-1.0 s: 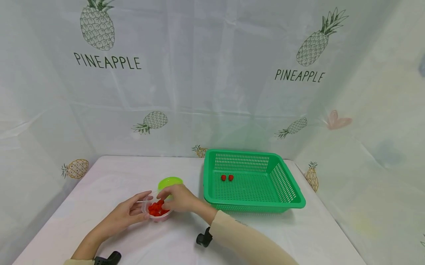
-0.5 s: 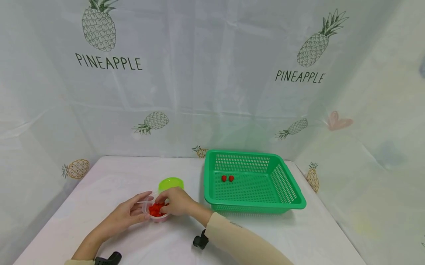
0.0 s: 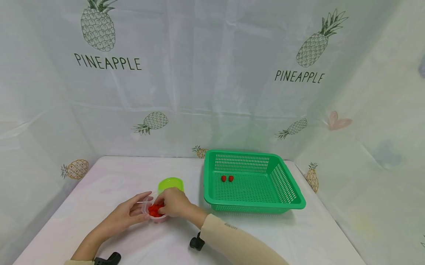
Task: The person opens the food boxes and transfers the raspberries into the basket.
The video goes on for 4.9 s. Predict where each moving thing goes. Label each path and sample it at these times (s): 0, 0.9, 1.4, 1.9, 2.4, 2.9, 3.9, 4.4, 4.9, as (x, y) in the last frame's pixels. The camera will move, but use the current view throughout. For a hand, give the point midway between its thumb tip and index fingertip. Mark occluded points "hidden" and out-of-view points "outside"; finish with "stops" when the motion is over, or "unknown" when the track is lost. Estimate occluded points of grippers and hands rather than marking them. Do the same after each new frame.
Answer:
small red raspberry: hidden (159, 207) (165, 197) (181, 183) (222, 157) (234, 159) (238, 169) (238, 174) (239, 177)
right hand: (155, 212) (156, 209) (163, 200) (180, 186) (222, 161) (235, 161) (240, 171) (239, 177) (240, 180)

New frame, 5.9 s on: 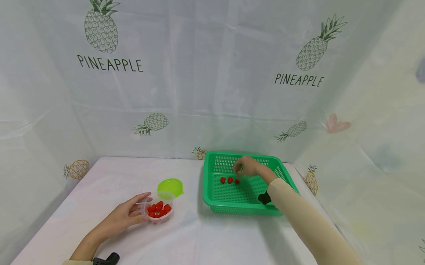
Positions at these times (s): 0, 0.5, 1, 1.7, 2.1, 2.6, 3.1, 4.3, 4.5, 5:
red raspberry: hidden hidden hidden hidden hidden hidden hidden (156, 205) (161, 199) (182, 180)
right hand: (236, 175) (216, 169) (189, 184) (162, 201) (157, 207) (153, 211) (151, 211) (155, 207) (161, 202) (183, 182)

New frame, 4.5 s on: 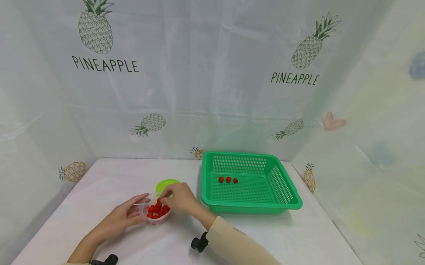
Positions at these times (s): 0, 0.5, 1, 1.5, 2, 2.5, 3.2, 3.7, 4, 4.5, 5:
red raspberry: (159, 200) (180, 180) (215, 153) (233, 158) (238, 165) (242, 173) (243, 179) stops
right hand: (159, 203) (182, 182) (218, 155) (236, 159) (242, 165) (245, 173) (246, 179) (245, 180) (245, 180) (243, 171) (227, 166)

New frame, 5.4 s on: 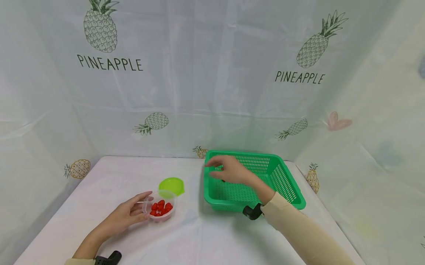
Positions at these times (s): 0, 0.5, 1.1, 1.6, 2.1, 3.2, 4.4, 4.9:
red raspberry: hidden hidden hidden hidden hidden (153, 211) (179, 184) (219, 160)
right hand: (208, 173) (184, 184) (165, 199) (157, 210) (154, 214) (151, 217) (178, 187) (219, 164)

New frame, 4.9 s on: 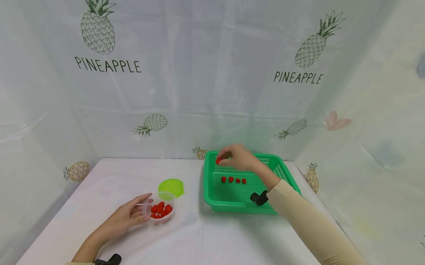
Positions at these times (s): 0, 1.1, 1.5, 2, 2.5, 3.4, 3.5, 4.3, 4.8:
red raspberry: (218, 161) (249, 169) (250, 172) (249, 176) (250, 179) stops
right hand: (218, 164) (252, 171) (252, 175) (251, 178) (253, 181) (251, 181) (250, 178) (218, 171) (187, 185)

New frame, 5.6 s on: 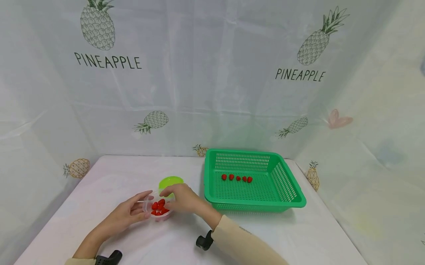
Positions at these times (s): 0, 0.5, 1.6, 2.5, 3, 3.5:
right hand: (161, 204) (155, 208) stops

